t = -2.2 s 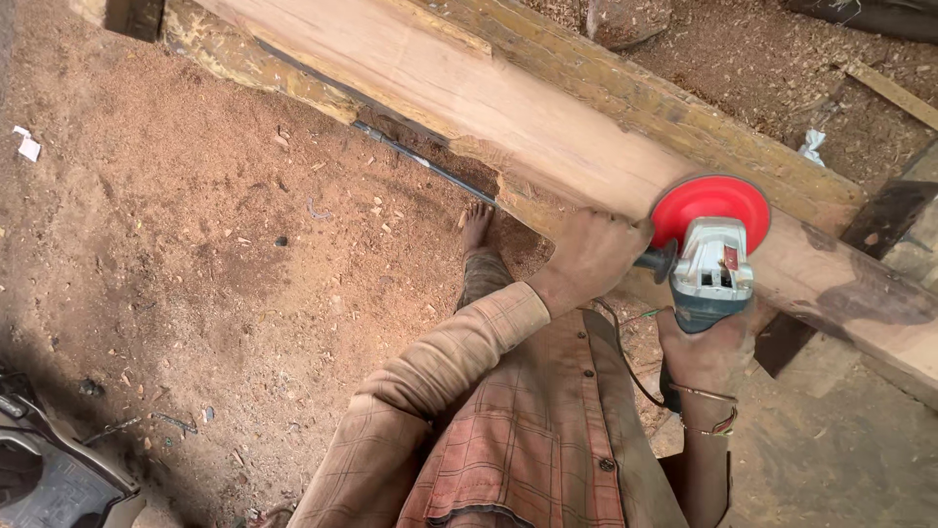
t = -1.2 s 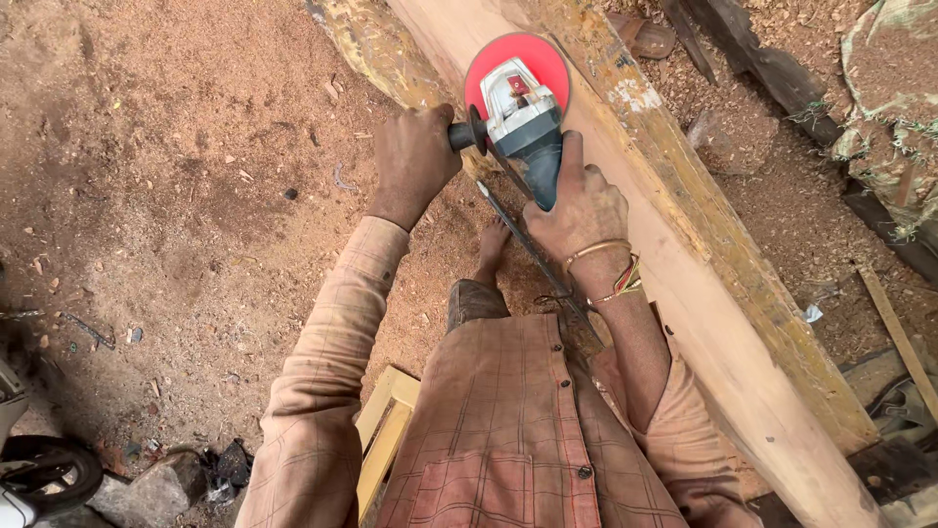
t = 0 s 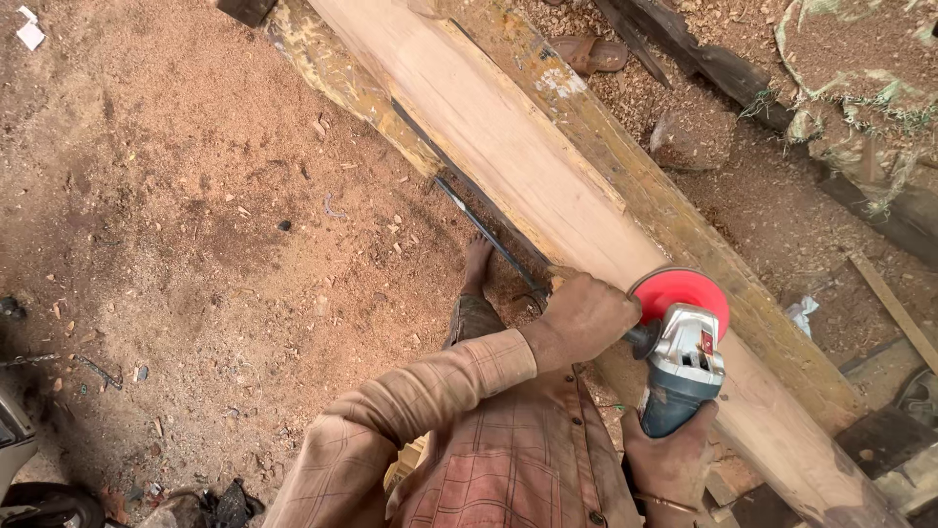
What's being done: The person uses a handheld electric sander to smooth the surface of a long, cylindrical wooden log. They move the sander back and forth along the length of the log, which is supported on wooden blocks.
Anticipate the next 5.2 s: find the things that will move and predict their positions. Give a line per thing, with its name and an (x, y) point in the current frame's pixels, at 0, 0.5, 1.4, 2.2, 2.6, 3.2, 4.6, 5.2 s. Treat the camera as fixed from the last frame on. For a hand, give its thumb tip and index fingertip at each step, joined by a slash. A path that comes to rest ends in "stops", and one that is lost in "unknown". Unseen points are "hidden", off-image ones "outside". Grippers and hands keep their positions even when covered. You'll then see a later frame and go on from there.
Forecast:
electric sander with red disc: (684, 356) (528, 240) (409, 86) (656, 293) (662, 344) (449, 129) (597, 313) (372, 86)
left hand: (609, 322)/(607, 319) (452, 231)/(457, 226) (351, 123)/(352, 114) (579, 258)/(575, 257) (588, 307)/(589, 302) (395, 147)/(387, 144) (530, 288)/(529, 283) (308, 92)/(320, 80)
right hand: (628, 411)/(693, 405) (510, 304)/(557, 281) (424, 168)/(449, 109) (603, 355)/(669, 347) (591, 388)/(658, 395) (449, 208)/(498, 168) (560, 292)/(620, 293) (363, 161)/(407, 117)

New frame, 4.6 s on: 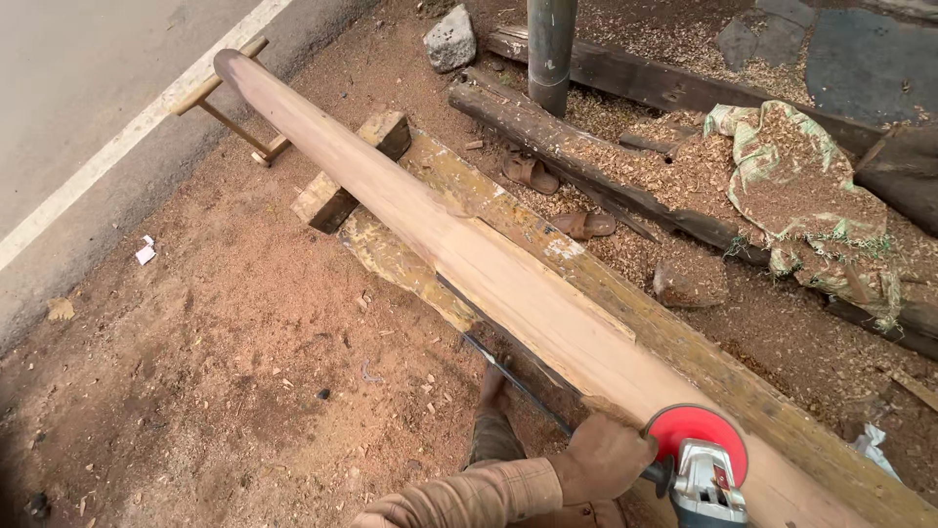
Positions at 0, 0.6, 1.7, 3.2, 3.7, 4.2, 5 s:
electric sander with red disc: (705, 481) (478, 295) (480, 215) (626, 324) (464, 198) (491, 218) (678, 409)
left hand: (634, 459)/(631, 453) (425, 302)/(433, 291) (398, 219)/(407, 198) (535, 305)/(541, 277) (400, 209)/(399, 182) (426, 228)/(427, 202) (590, 373)/(613, 331)
right hand: (660, 459)/(719, 457) (477, 356)/(510, 318) (498, 290)/(538, 255) (642, 428)/(685, 399) (485, 258)/(511, 222) (510, 280)/(546, 246) (665, 507)/(725, 481)

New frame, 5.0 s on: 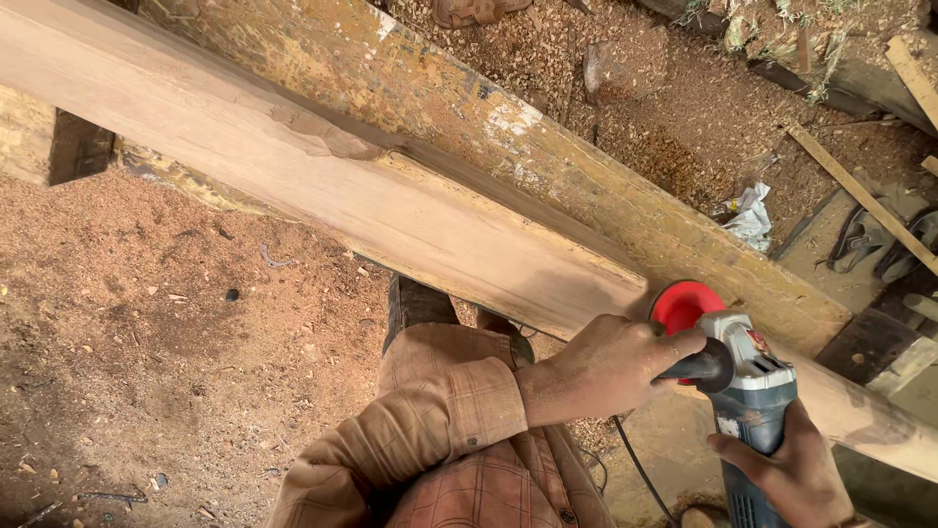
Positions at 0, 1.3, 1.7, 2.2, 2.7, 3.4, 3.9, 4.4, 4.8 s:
electric sander with red disc: (742, 374) (407, 281) (563, 384) (759, 413) (715, 372) (740, 422) (731, 333) (728, 289) (719, 284)
long smooth wooden log: (472, 246) (472, 246) (472, 246) (472, 246) (448, 205) (453, 193) (472, 188) (479, 204) (487, 207)
left hand: (673, 381)/(700, 335) (329, 307)/(319, 295) (493, 383)/(504, 369) (610, 375)/(611, 355) (416, 246)/(425, 223) (425, 204)/(431, 180) (441, 213)/(446, 188) (458, 238)/(460, 208) (459, 238)/(456, 210)
right hand: (710, 435)/(749, 390) (415, 354)/(460, 296) (542, 433)/(600, 394) (720, 426)/(752, 424) (676, 394)/(731, 385) (692, 426)/(729, 429) (701, 383)/(731, 336) (739, 353)/(733, 298) (737, 348)/(732, 294)

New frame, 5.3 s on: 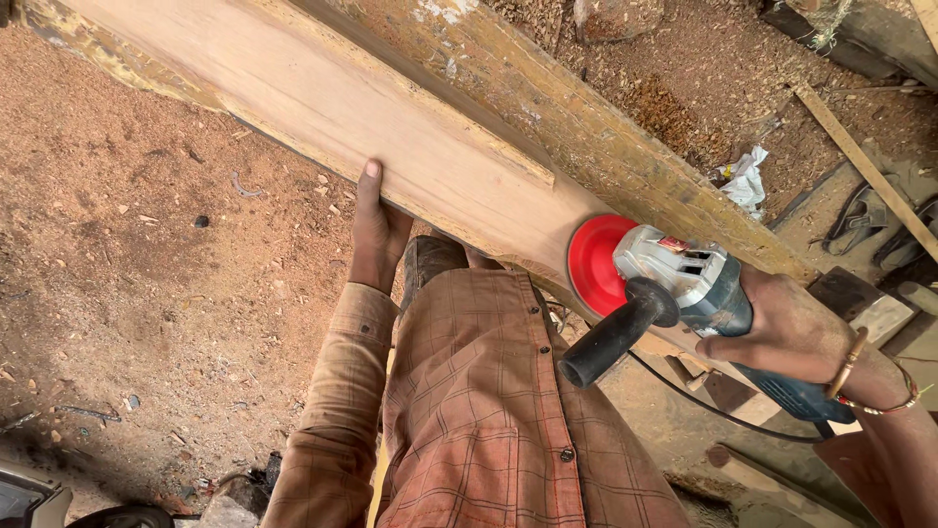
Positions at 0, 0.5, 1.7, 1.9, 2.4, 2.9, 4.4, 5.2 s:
electric sander with red disc: (679, 283) (657, 259) (732, 374) (768, 432) (715, 347) (633, 268) (680, 449) (547, 330)
long smooth wooden log: (384, 120) (400, 127) (392, 114) (389, 119) (400, 115) (397, 115) (386, 108) (369, 107)
left hand: (370, 166)/(389, 146) (382, 165)/(392, 149) (384, 156)/(395, 137) (379, 158)/(394, 135) (385, 153)/(402, 130) (379, 158)/(396, 130) (412, 121)/(402, 130) (455, 347)/(443, 319)
right hand: (694, 353)/(708, 289) (667, 329)/(675, 256) (712, 429)/(748, 404) (719, 459)/(746, 456) (668, 396)/(718, 374) (628, 334)/(671, 273) (619, 454)/(660, 456) (530, 374)/(578, 358)

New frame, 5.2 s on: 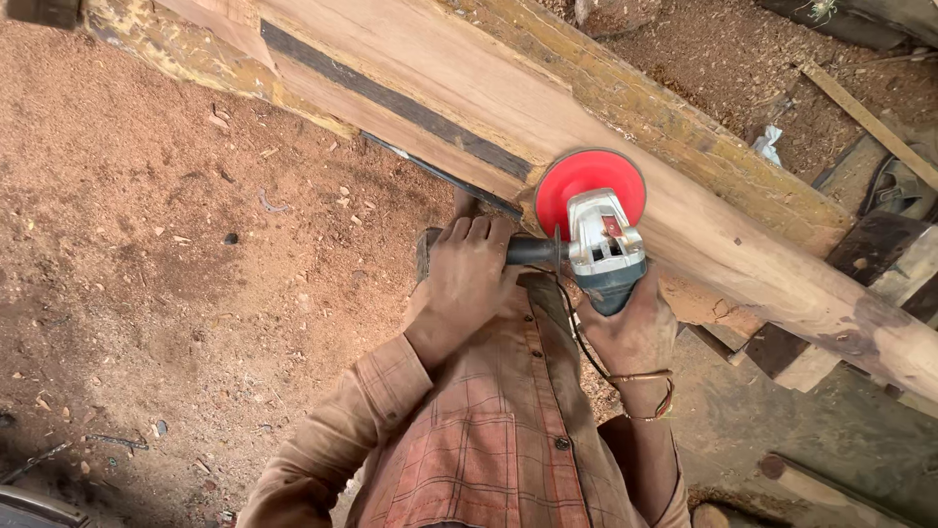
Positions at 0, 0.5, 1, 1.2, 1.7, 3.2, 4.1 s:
electric sander with red disc: (602, 246) (720, 324) (617, 237) (674, 281) (640, 253) (598, 306) (581, 211)
left hand: (516, 268)/(506, 235) (620, 286)/(620, 282) (529, 253)/(527, 242) (576, 275)/(575, 263) (544, 264)/(539, 252) (520, 279)/(519, 256) (490, 246)/(484, 232)
right hand: (586, 300)/(631, 281) (664, 354)/(722, 344) (610, 297)/(665, 264) (647, 334)/(708, 311) (626, 310)/(679, 279) (569, 326)/(630, 307) (584, 274)/(623, 210)

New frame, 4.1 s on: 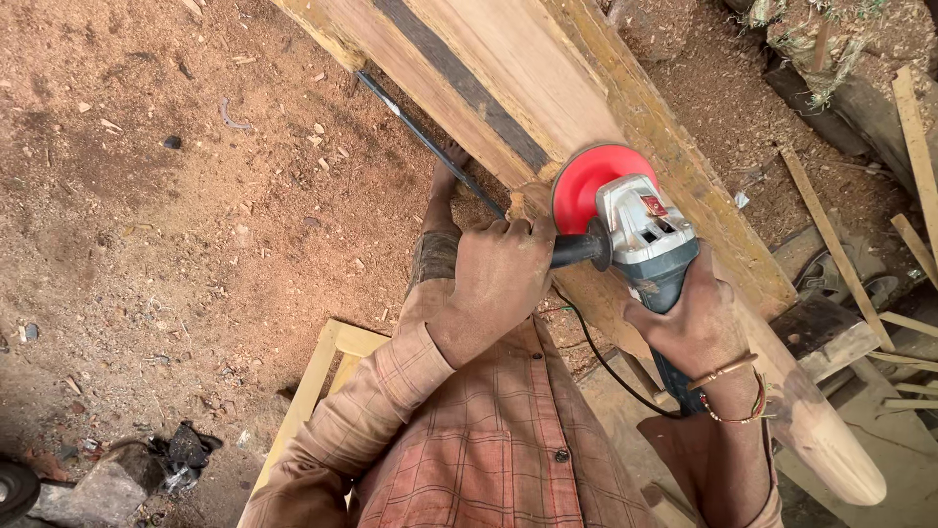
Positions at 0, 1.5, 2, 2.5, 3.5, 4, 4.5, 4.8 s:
electric sander with red disc: (642, 238) (631, 297) (696, 344) (636, 275) (630, 254) (678, 266) (719, 322) (779, 376)
left hand: (537, 253)/(535, 237) (538, 284)/(540, 269) (639, 315)/(634, 317) (541, 269)/(546, 252) (538, 252)/(543, 228) (587, 271)/(596, 257) (640, 312)/(641, 302) (729, 345)/(729, 346)
right hand: (626, 300)/(679, 244) (607, 346)/(661, 324) (641, 380)/(702, 369) (599, 315)/(653, 295) (604, 307)/(655, 280) (655, 325)/(697, 276) (701, 382)/(742, 344) (738, 419)/(749, 409)

